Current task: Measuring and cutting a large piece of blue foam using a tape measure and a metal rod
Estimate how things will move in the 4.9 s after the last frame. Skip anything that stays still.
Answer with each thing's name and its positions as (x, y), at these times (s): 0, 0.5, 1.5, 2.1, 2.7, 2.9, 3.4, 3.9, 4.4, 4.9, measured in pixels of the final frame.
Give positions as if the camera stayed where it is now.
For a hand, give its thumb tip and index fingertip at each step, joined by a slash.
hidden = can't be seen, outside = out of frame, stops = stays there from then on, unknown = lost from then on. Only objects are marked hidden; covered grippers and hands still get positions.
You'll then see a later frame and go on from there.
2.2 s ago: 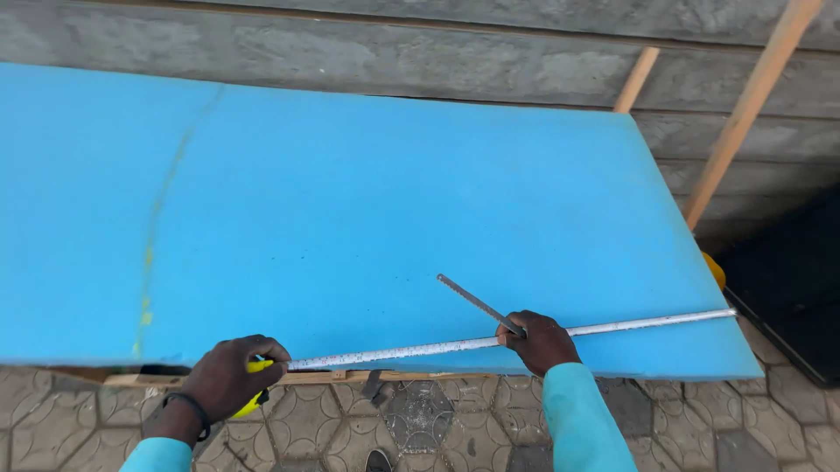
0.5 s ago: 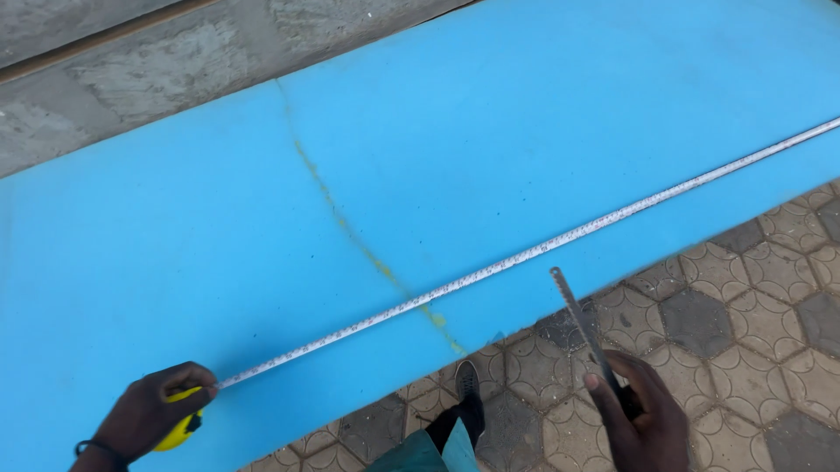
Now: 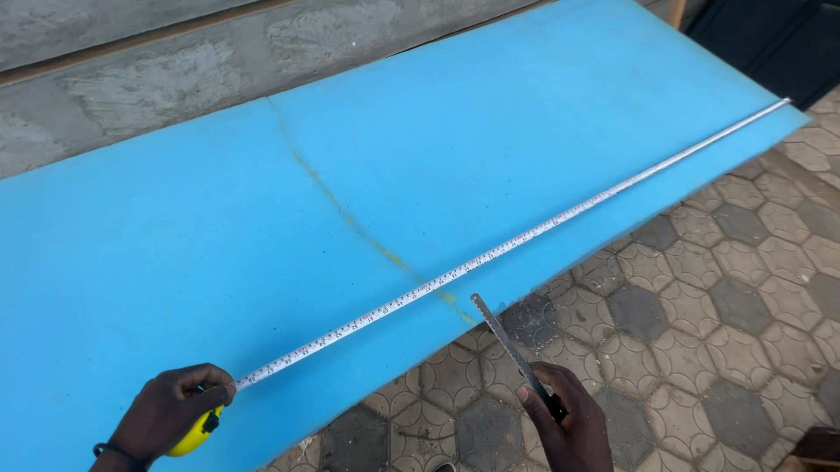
yellow tape measure: (197, 423) (228, 415) (219, 429) outside outside outside outside outside outside outside
thin metal hacksaw blade: (518, 359) (431, 399) (402, 427) (353, 455) (283, 471) (275, 448) outside outside outside outside
left hand: (231, 386)/(234, 402) (255, 380)/(253, 391) (240, 395)/(242, 401) outside outside outside outside outside outside outside
right hand: (523, 386)/(526, 372) (428, 430)/(436, 418) (394, 468)/(411, 440) outside outside/(302, 459) outside/(296, 453) outside outside outside outside

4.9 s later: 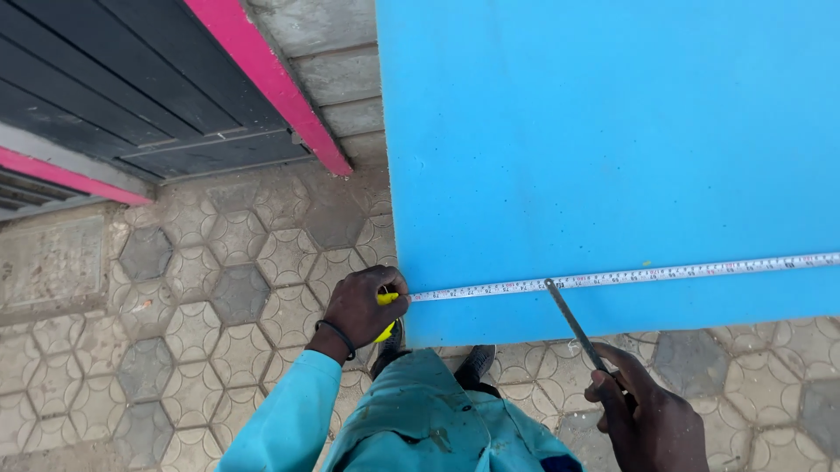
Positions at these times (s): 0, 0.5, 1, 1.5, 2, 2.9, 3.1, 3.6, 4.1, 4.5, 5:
yellow tape measure: (386, 307) (394, 306) (395, 301) (396, 299) (394, 298) (397, 298) (397, 298) (397, 298) (395, 299) (391, 305) (389, 330)
thin metal hacksaw blade: (591, 354) (494, 366) (472, 352) (467, 357) (466, 358) (466, 368) (469, 382) (472, 381) (471, 385) (462, 350) (502, 378)
left hand: (406, 300)/(401, 298) (405, 301)/(401, 301) (404, 299)/(401, 299) (405, 301)/(401, 299) (405, 298)/(401, 297) (407, 297)/(402, 297) (406, 299)/(403, 295) (408, 298)/(404, 297) (407, 297)/(401, 297) (405, 295)/(400, 296) (418, 309)/(423, 306)
right hand: (600, 370)/(595, 348) (501, 396)/(497, 347) (482, 393)/(471, 336) (478, 399)/(467, 339) (480, 397)/(467, 339) (482, 420)/(470, 357) (488, 429)/(471, 365) (488, 439)/(475, 370) (486, 432)/(475, 370) (473, 390)/(463, 335) (494, 407)/(535, 359)

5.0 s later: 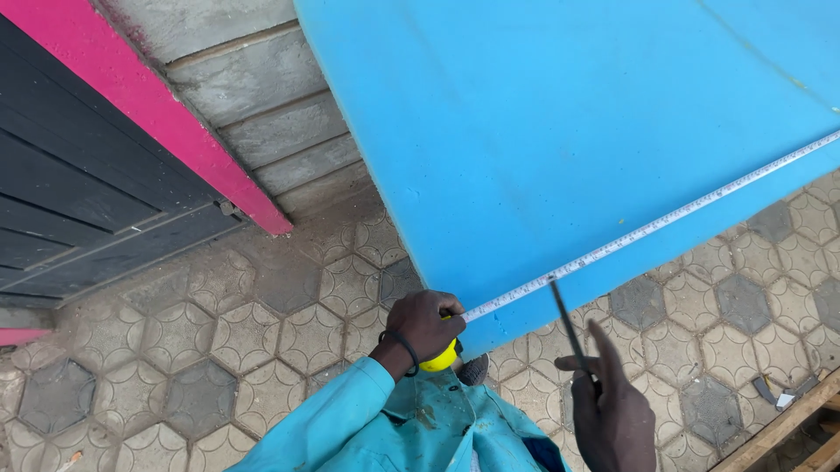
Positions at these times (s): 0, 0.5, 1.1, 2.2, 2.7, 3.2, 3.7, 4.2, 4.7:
yellow tape measure: (441, 351) (433, 333) (416, 304) (415, 306) (413, 298) (412, 244) (320, 228) (350, 180) (419, 99)
thin metal hacksaw blade: (576, 346) (644, 312) (708, 197) (838, 126) (640, 146) (592, 215) (497, 194) (488, 184) (515, 173)
left hand: (462, 321)/(461, 318) (456, 302)/(456, 309) (442, 274)/(444, 280) (440, 282)/(439, 294) (433, 268)/(427, 283) (439, 219)/(430, 229) (337, 211)/(336, 222) (373, 156)/(371, 164) (436, 76)/(433, 85)
right hand: (581, 373)/(597, 318) (636, 335)/(636, 319) (721, 157)/(710, 166) (822, 98)/outside (626, 113)/(631, 116) (585, 167)/(579, 173) (472, 179)/(472, 193) (462, 170)/(462, 186) (492, 163)/(488, 180)

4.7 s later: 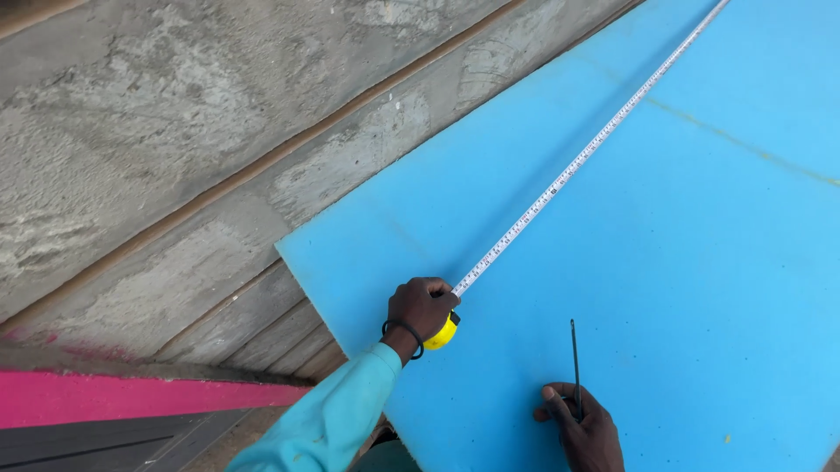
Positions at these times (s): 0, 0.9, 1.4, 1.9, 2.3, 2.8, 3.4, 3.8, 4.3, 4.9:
yellow tape measure: (442, 329) (455, 231) (409, 225) (269, 295) (281, 273) (267, 282) (251, 300) (253, 301) (254, 301) (287, 270)
thin metal hacksaw blade: (577, 387) (579, 408) (515, 368) (451, 328) (398, 294) (378, 279) (388, 277) (406, 287) (412, 292) (415, 375)
left hand: (455, 297)/(454, 308) (463, 210)/(467, 217) (417, 203)/(419, 209) (276, 281)/(281, 283) (279, 272)/(284, 261) (281, 275)/(293, 256) stops
right hand: (548, 383)/(544, 394) (540, 404)/(543, 410) unknown

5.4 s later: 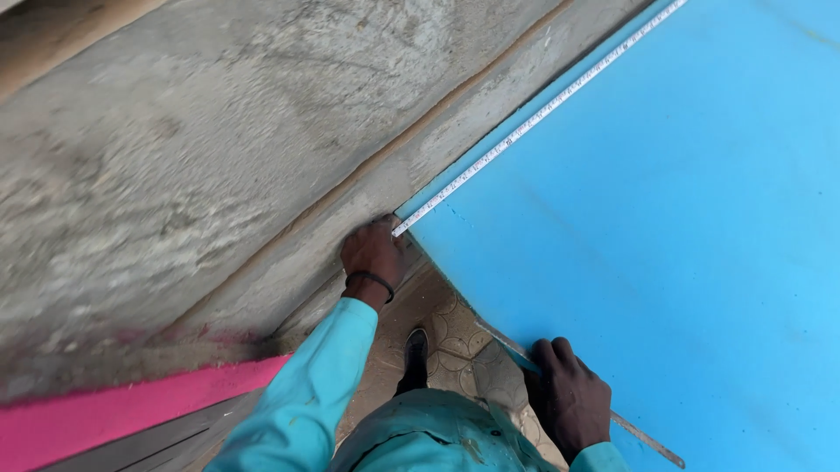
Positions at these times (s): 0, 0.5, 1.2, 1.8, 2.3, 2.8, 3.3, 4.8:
yellow tape measure: (392, 239) (440, 297) (531, 332) (592, 326) (668, 287) (706, 424) (614, 468) (454, 238)
thin metal hacksaw blade: (577, 395) (619, 434) (681, 403) (698, 384) (762, 426) (803, 446) (767, 415) (695, 445)
large blue foam sheet: (663, 216) (704, 242) (732, 250) stops
left hand: (395, 240)/(398, 223) (441, 295)/(447, 277) (553, 291)/(559, 298) (613, 286)/(620, 296) (691, 250)/(692, 264) (761, 375)/(752, 385) (632, 420)/(647, 427) (477, 234)/(462, 244)
right hand: (526, 367)/(541, 365) (617, 442)/(628, 441) (650, 410)/(664, 404) (660, 382)/(676, 371) (729, 427)/(740, 414) (775, 449)/(779, 435) (735, 422)/(744, 387) (673, 456)/(681, 464)

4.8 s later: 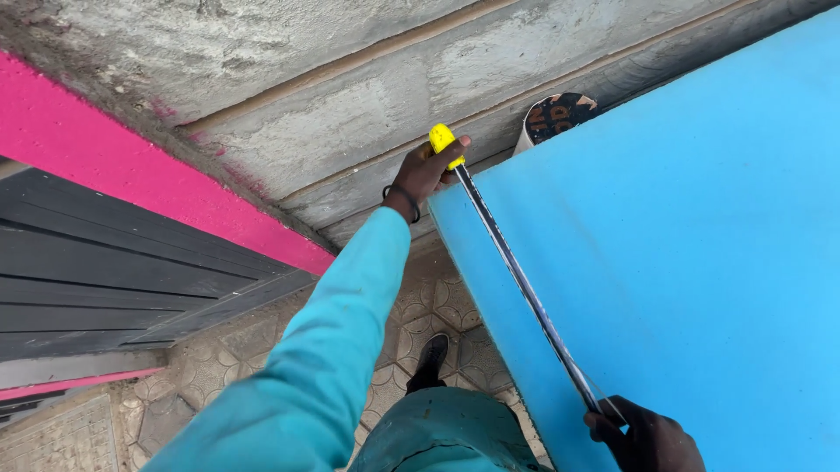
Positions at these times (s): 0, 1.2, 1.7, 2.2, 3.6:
yellow tape measure: (446, 146) (451, 165) (453, 171) (472, 193) (505, 261)
thin metal hacksaw blade: (613, 410) (631, 422) outside outside outside
left hand: (467, 144)/(456, 160) (467, 158)/(457, 176) (472, 171)/(437, 171) (555, 339)/(456, 309) outside
right hand: (587, 411)/(594, 425) (595, 424)/(602, 454) unknown

